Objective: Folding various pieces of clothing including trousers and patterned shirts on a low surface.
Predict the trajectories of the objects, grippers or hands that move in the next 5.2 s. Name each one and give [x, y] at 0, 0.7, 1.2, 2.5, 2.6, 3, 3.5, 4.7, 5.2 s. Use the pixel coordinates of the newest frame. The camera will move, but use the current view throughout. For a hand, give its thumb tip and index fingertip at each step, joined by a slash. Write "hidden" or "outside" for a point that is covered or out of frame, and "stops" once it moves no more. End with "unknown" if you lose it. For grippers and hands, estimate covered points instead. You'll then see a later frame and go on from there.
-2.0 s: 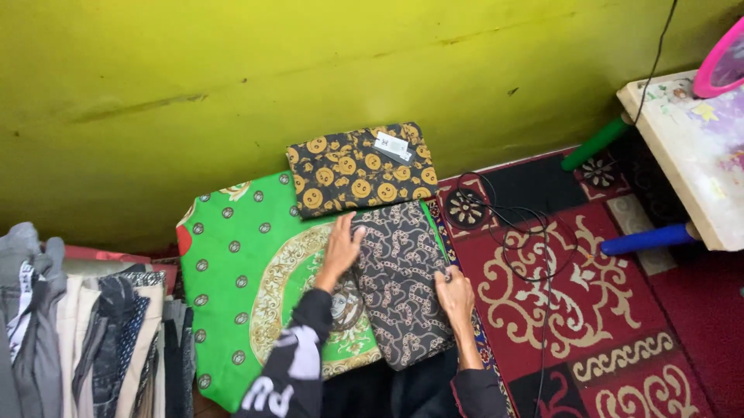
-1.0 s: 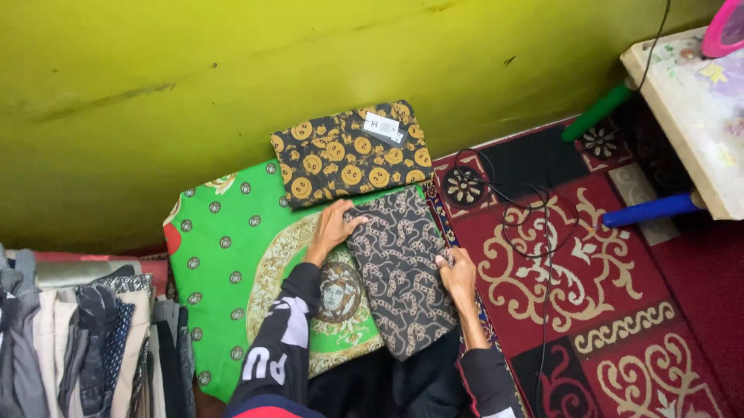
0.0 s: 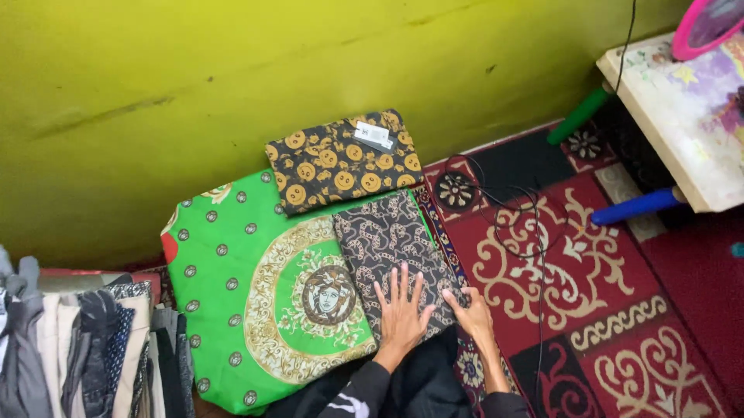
folded black chain-patterned trousers: [395, 265] [379, 260] [342, 282] [340, 276] [340, 277] [333, 277] [346, 283] [346, 273] [340, 272]
left hand: [434, 306]/[419, 272] [380, 326]/[383, 287] [261, 274]/[265, 277] [337, 292]/[316, 269] [339, 292]/[317, 269] [346, 297]/[318, 268] [321, 257]/[315, 243] [312, 239]/[309, 222] [341, 273]/[320, 250]
right hand: [446, 295]/[465, 293] [415, 262]/[416, 243] [379, 257]/[391, 242] [411, 281]/[417, 285] [413, 280]/[420, 284] [389, 241]/[397, 240] [371, 246]/[372, 226] [372, 223]/[375, 217] [373, 223]/[375, 218]

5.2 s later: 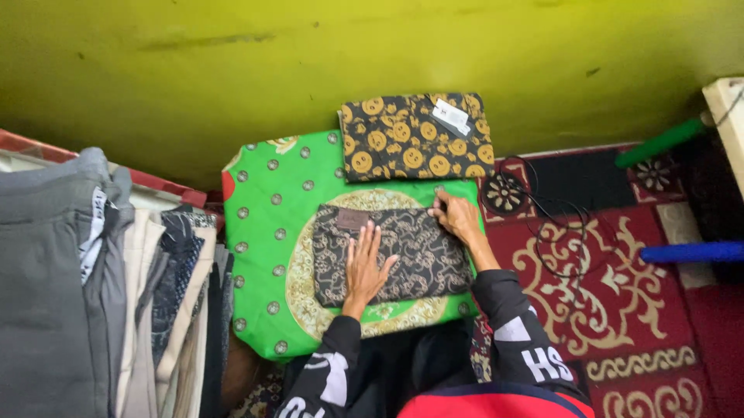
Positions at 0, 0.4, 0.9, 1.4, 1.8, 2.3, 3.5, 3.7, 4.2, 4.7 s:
left hand: [395, 256]/[378, 228] [401, 252]/[378, 225] [395, 253]/[380, 229] [329, 290]/[320, 286] [361, 297]/[359, 293] [342, 296]/[334, 293] [378, 261]/[360, 236] [375, 263]/[357, 238] [404, 252]/[404, 229] [408, 254]/[399, 228]
right hand: [435, 213]/[437, 209] [453, 266]/[461, 270] [457, 267]/[469, 257] [387, 255]/[392, 232] [387, 257]/[392, 233] [387, 256]/[393, 233] [384, 255]/[386, 232] [407, 245]/[412, 219] [401, 259]/[404, 235] [420, 235]/[429, 214]

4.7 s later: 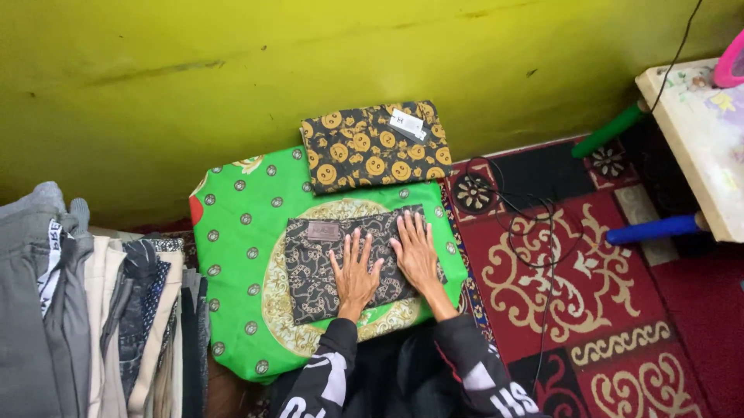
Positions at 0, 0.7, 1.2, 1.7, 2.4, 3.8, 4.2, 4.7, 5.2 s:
folded black chain-patterned trousers: [364, 262] [367, 259] [365, 262] [368, 267] [370, 269] [364, 268] [354, 285] stops
left hand: [381, 259]/[370, 235] [412, 248]/[406, 226] [411, 253]/[405, 230] [379, 281]/[373, 255] [401, 224]/[389, 220] [324, 302]/[322, 300] [325, 290]/[325, 268] [334, 260]/[299, 250] [330, 260]/[313, 240]
right hand: [391, 240]/[398, 218] [430, 278]/[443, 273] [434, 278]/[442, 274] [399, 257]/[407, 231] [427, 289]/[460, 287] [426, 265]/[432, 249] [393, 258]/[392, 238] [368, 261]/[378, 233] [327, 262]/[328, 237]

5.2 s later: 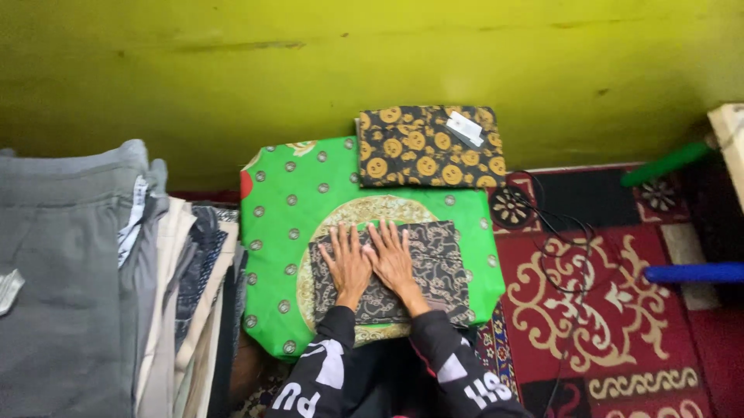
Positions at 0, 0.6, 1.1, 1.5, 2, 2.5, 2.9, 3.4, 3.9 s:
folded black chain-patterned trousers: [391, 274] [387, 264] [396, 270] [393, 271] [391, 272] [413, 244] [441, 131] [432, 131] [433, 131]
left hand: [367, 247]/[354, 225] [359, 261]/[336, 242] [338, 273]/[324, 271] [348, 282]/[334, 272] [344, 277]/[335, 281] [346, 250]/[360, 249] [390, 139]/[383, 136] [386, 140]/[365, 132] [410, 126]/[407, 104]
right hand: [365, 248]/[369, 224] [407, 272]/[418, 245] [450, 276]/[469, 267] [446, 277]/[465, 269] [442, 269]/[453, 264] [469, 253]/[485, 226] [488, 141]/[508, 125] [491, 148]/[504, 126] [413, 137]/[414, 115]

